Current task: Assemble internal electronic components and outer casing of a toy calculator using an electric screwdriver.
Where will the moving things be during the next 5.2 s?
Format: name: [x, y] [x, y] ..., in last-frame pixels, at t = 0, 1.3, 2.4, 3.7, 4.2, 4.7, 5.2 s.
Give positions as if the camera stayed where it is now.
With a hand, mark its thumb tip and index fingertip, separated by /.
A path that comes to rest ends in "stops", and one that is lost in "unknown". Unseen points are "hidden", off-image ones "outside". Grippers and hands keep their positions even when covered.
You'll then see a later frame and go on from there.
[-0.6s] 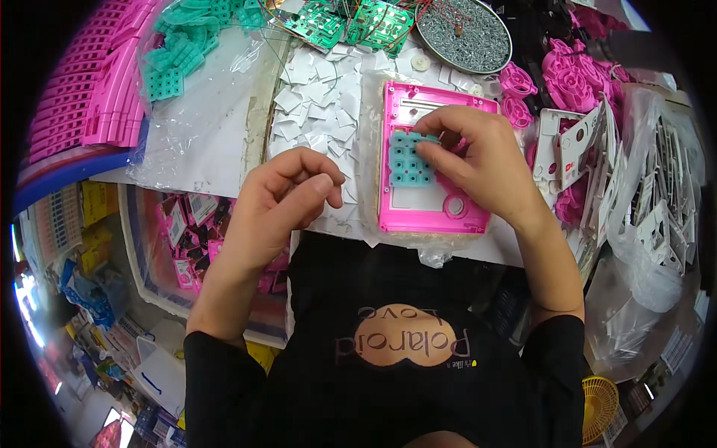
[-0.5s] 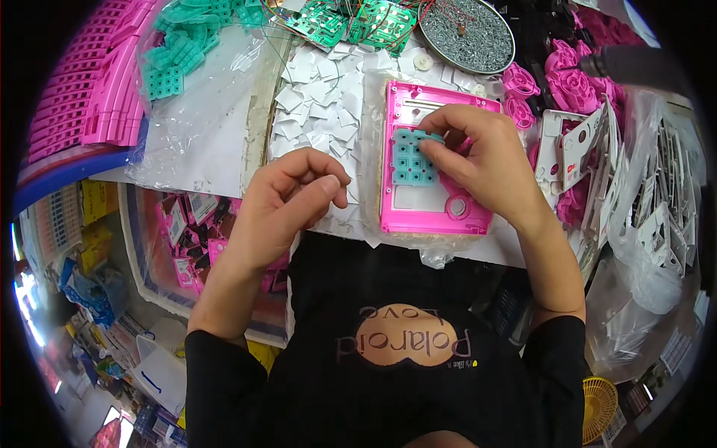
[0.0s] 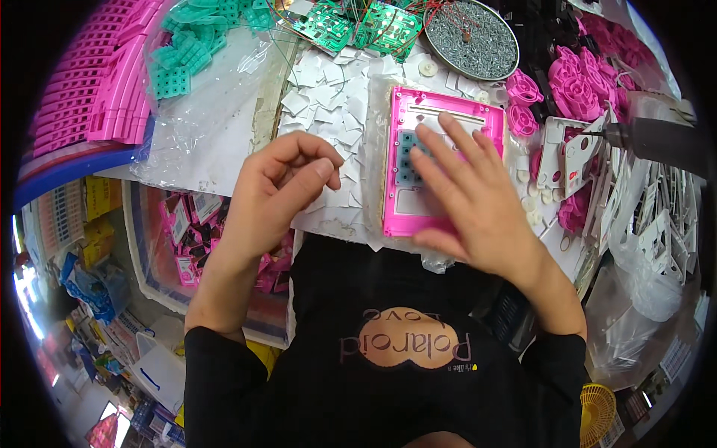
teal rubber keypad: [412, 159] [426, 165] stops
brown and green circuit board with wires: [389, 29] [348, 66] outside [320, 83] [300, 113] [335, 126] [455, 321]
left hand: [326, 166]/[336, 159] [286, 79]/[303, 71] unknown
right hand: [418, 230]/[423, 148] [364, 41]/[362, 48] outside [446, 151]/[461, 124] [383, 121]/[365, 148] [478, 144]/[428, 166] [472, 347]/[487, 269]

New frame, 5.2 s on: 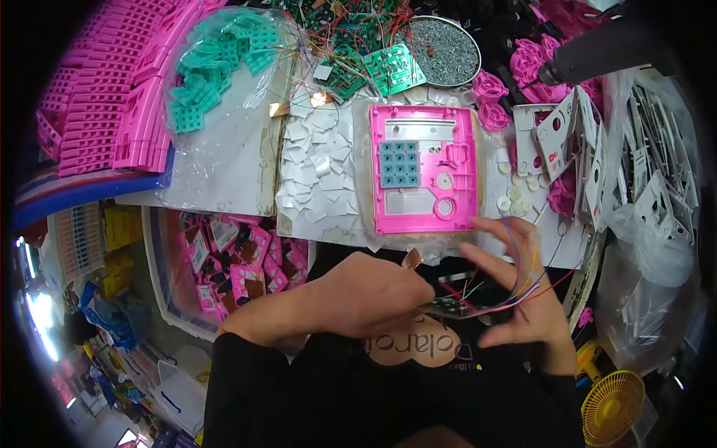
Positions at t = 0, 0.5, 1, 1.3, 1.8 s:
brown and green circuit board with wires: [450, 306] [412, 170] [409, 164] stops
left hand: [408, 309]/[426, 293] [399, 282]/[391, 202] [400, 306]/[424, 250] [383, 237]/[388, 189] [395, 242]/[402, 185]
right hand: [471, 331]/[473, 252] [417, 161]/[400, 137] [411, 153]/[397, 129] [412, 149]/[404, 122] [418, 216]/[412, 167]

